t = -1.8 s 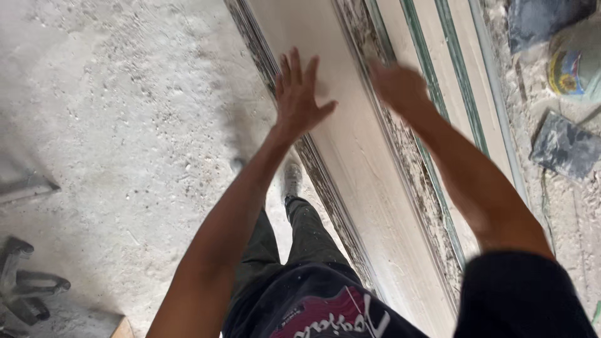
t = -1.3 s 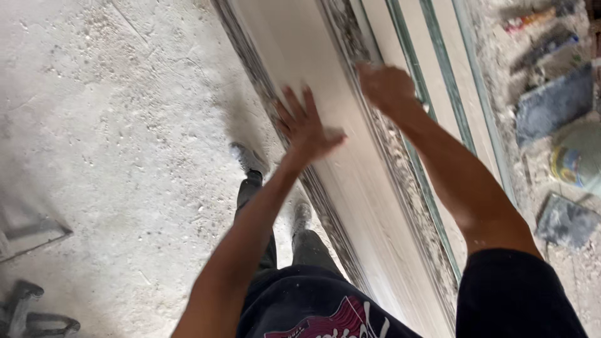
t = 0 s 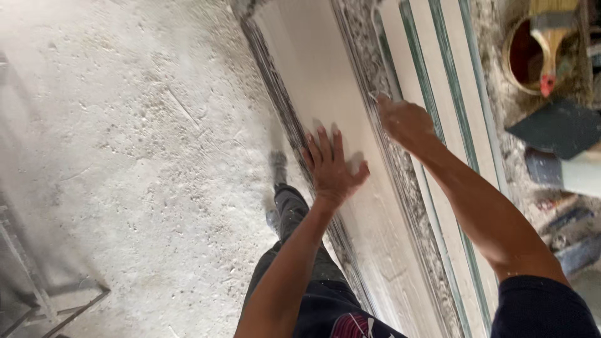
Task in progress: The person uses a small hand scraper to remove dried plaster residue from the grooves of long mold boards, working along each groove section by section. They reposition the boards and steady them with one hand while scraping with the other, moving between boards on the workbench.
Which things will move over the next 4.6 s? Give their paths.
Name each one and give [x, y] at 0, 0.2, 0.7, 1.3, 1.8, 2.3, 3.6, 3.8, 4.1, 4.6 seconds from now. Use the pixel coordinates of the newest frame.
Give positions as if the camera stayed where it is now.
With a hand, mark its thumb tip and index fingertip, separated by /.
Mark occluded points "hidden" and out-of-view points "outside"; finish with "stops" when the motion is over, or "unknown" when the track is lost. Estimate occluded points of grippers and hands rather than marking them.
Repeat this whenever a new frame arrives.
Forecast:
small hand scraper with dark handle: [381, 101] [351, 2] outside [389, 179] [268, 89] [268, 88] [275, 105] [266, 63] [271, 105] [260, 71]
left hand: [363, 162]/[334, 130] [365, 166]/[336, 133] [368, 207]/[349, 156] [297, 93]/[284, 53] [260, 49]/[259, 44] [254, 61]/[257, 61] [239, 66]/[244, 78] [244, 70]/[247, 81] [245, 68]/[248, 81] [234, 65]/[236, 77]
right hand: [382, 99]/[383, 98] [351, 2]/[356, 11] outside/[347, 5] [379, 155]/[384, 147] [266, 107]/[278, 95] [260, 96]/[272, 86] [279, 121]/[289, 118] [257, 68]/[266, 67] [269, 111]/[279, 111] [255, 91]/[262, 84]

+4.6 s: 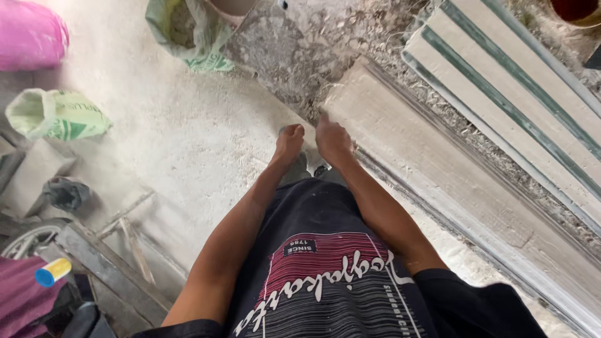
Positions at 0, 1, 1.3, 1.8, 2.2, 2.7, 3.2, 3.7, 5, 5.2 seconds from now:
small hand scraper with dark handle: [324, 117] [318, 150] [310, 153] [318, 137] [317, 143] [314, 143] [312, 143] [317, 141] [334, 138] [305, 150]
left hand: [303, 124]/[306, 129] [314, 131]/[327, 126] [320, 134]/[325, 129] [313, 137]/[319, 131] [315, 129]/[323, 129] [315, 132]/[320, 130] [318, 125]/[325, 128] [342, 139]/[337, 143] [364, 143]/[366, 148] [384, 130]/[390, 131]
right hand: [328, 135]/[329, 125] [313, 153]/[319, 151] [307, 151]/[307, 156] [310, 140]/[309, 147] [312, 140]/[311, 146] [311, 143]/[312, 147] [303, 144]/[309, 147] [312, 135]/[314, 143] [323, 128]/[324, 138] [330, 115]/[330, 125]

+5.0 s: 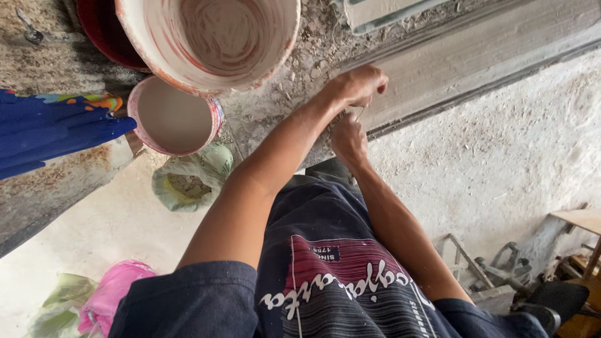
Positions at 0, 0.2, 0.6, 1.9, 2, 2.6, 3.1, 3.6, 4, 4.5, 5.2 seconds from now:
small hand scraper with dark handle: [349, 116] [344, 148] [345, 148] [351, 182] [345, 172] [337, 145] [322, 131] [332, 97] [321, 65] [317, 59] [334, 143]
left hand: [374, 93]/[379, 93] [377, 69]/[381, 63] [326, 89]/[330, 82] [354, 120]/[364, 98] [359, 117]/[362, 96] [324, 144]/[331, 136] [299, 131]/[300, 117] [292, 128]/[284, 108] [294, 129]/[282, 104] [291, 124]/[284, 100] [272, 132]/[266, 115]
right hand: [335, 121]/[343, 124] [328, 108]/[335, 111] [333, 101]/[338, 98] [352, 180]/[352, 165] [341, 176]/[344, 159] [333, 163]/[336, 146] [324, 148]/[327, 128] [327, 117]/[328, 103] [312, 72]/[318, 56] [319, 75]/[322, 62] [337, 158]/[334, 133]

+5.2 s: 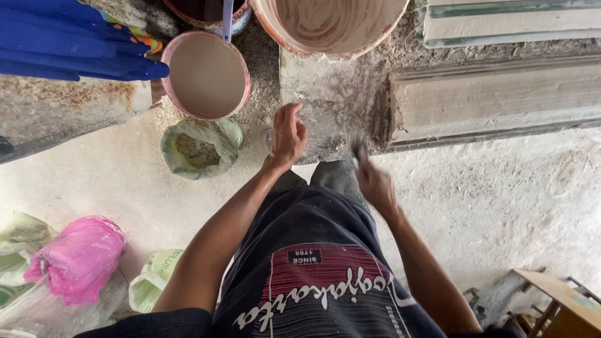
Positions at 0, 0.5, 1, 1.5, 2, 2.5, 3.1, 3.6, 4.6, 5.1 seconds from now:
small hand scraper with dark handle: [359, 150] [364, 109] [372, 75] [415, 69] [415, 64] [415, 58] [268, 109] [291, 75] [293, 94] [383, 192]
left hand: [299, 123]/[299, 105] [289, 122]/[284, 103] [312, 142]/[287, 116] [311, 148]/[279, 118] [308, 145]/[274, 119] [304, 139]/[272, 118] [254, 126]/[240, 124] [272, 118]/[270, 115] [262, 139]/[270, 141] [276, 135]/[270, 124]
right hand: [357, 165]/[362, 140] [355, 128]/[366, 106] [364, 84]/[374, 60] [423, 86]/[417, 70] [425, 77]/[413, 62] [427, 68]/[409, 60] [284, 113]/[268, 97] [308, 76]/[293, 60] [297, 93]/[299, 103] [383, 182]/[385, 170]

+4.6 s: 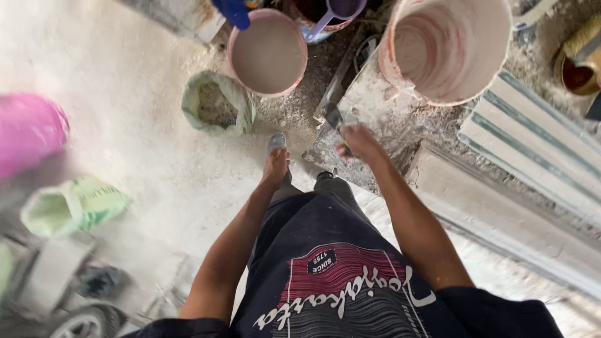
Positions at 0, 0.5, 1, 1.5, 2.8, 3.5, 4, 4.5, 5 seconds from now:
small hand scraper with dark handle: [336, 124] [356, 244] [340, 205] [413, 241] hidden [448, 262] [457, 258] [500, 281] [527, 295]
left hand: [286, 142]/[291, 148] [302, 146]/[304, 135] [369, 180]/[378, 172] [401, 202]/[417, 183] [462, 234]/[479, 219] [454, 229]/[468, 211] [463, 239]/[479, 219] [538, 276]/[549, 260] [515, 258]/[526, 245]
right hand: [341, 125]/[335, 134] [361, 235]/[365, 227] [375, 209]/[374, 205] [446, 241]/[433, 234] unknown

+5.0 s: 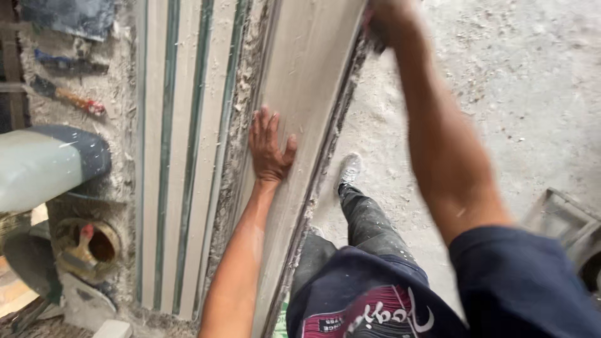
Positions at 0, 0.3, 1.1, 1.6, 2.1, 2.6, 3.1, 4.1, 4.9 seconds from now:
small hand scraper with dark handle: [376, 33] [311, 171] outside outside outside outside outside outside outside
left hand: [293, 133]/[275, 108] [291, 119]/[272, 103] [332, 57]/[309, 20] [335, 4]/outside outside outside outside outside outside
right hand: [360, 6]/[351, 25] [310, 170]/[315, 152] outside outside outside outside outside outside outside

